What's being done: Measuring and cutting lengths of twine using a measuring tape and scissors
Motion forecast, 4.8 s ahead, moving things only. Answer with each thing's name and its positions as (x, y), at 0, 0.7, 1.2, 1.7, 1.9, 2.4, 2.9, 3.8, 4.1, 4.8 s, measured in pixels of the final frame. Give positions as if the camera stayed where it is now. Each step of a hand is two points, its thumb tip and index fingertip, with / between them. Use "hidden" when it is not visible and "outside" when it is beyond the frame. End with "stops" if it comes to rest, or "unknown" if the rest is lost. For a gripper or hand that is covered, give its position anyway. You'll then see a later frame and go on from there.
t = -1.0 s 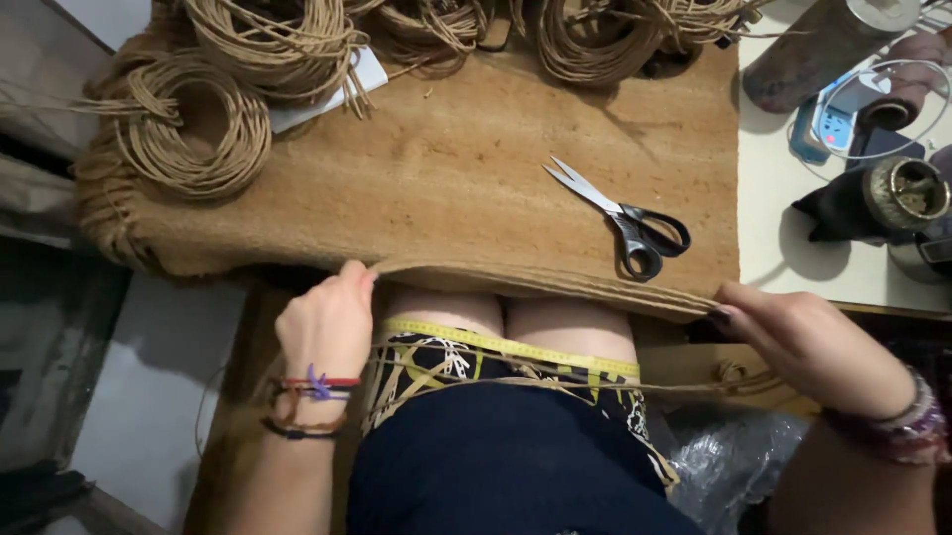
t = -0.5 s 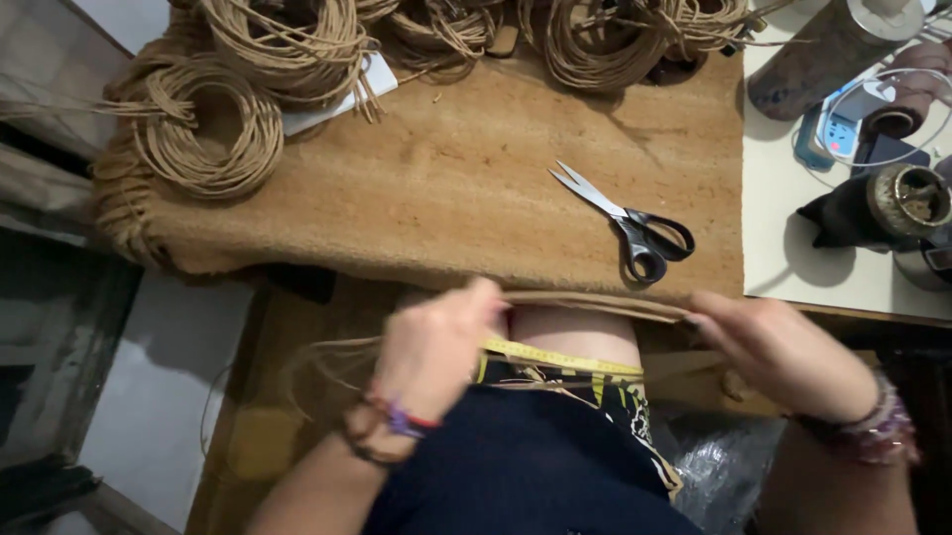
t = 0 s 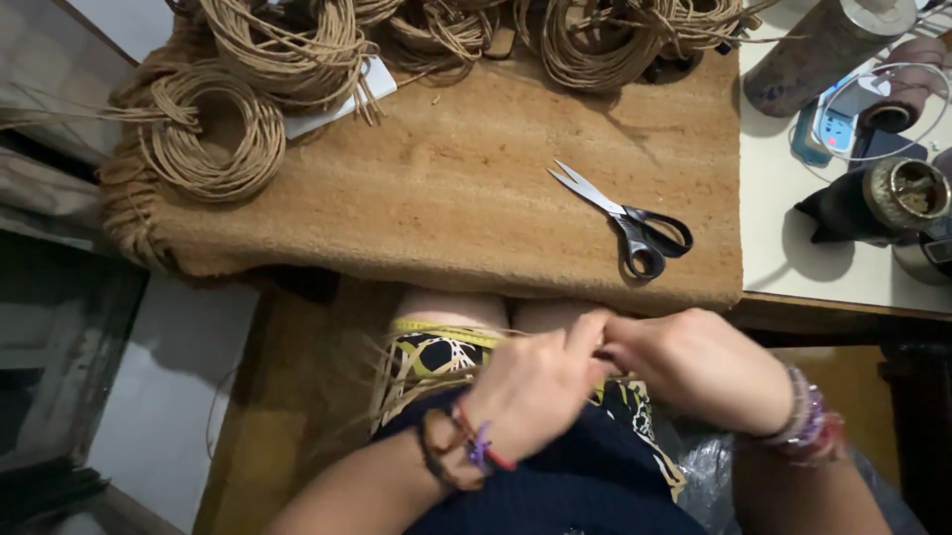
bunch of long twine strands: (601, 351) (586, 335) (550, 273) (575, 312) (558, 271) (591, 336) (562, 303) (580, 299) (552, 299) (571, 328)
left hand: (609, 370)/(600, 329) (590, 353)/(590, 293) (345, 275)/(335, 287) (523, 325)/(519, 332) (397, 277)/(398, 285) (580, 342)/(564, 339) (490, 342)/(500, 264) (507, 315)/(523, 307) (469, 327)/(473, 280) (547, 362)/(548, 289)
right hand: (609, 359)/(615, 354) (592, 350)/(591, 332) (781, 310)/(776, 327) (638, 326)/(642, 326) (742, 302)/(749, 311) (619, 345)/(640, 351) (655, 326)/(642, 309) (657, 316)/(659, 320) (663, 320)/(663, 316) (641, 350)/(634, 340)

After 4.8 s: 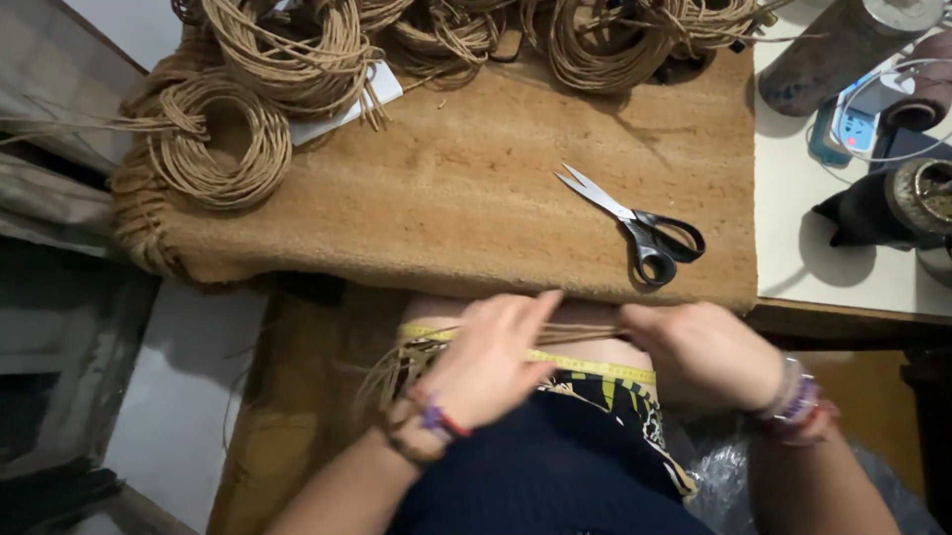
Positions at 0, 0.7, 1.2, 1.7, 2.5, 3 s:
black-handled scissors: (635, 224) (664, 238) (607, 324) (619, 315) (586, 318) (644, 233)
bunch of long twine strands: (580, 333) (523, 286) (506, 286) (540, 326) (534, 310) hidden
left hand: (555, 367)/(557, 293) (485, 309)/(499, 309) (471, 305)/(488, 322) (502, 343)/(523, 350) (506, 329)/(508, 339) (449, 292)/(449, 255)
right hand: (652, 356)/(645, 346) (684, 283)/(696, 228) (639, 383)/(596, 363) (663, 368)/(577, 321) (580, 361)/(567, 329) (655, 276)/(663, 237)

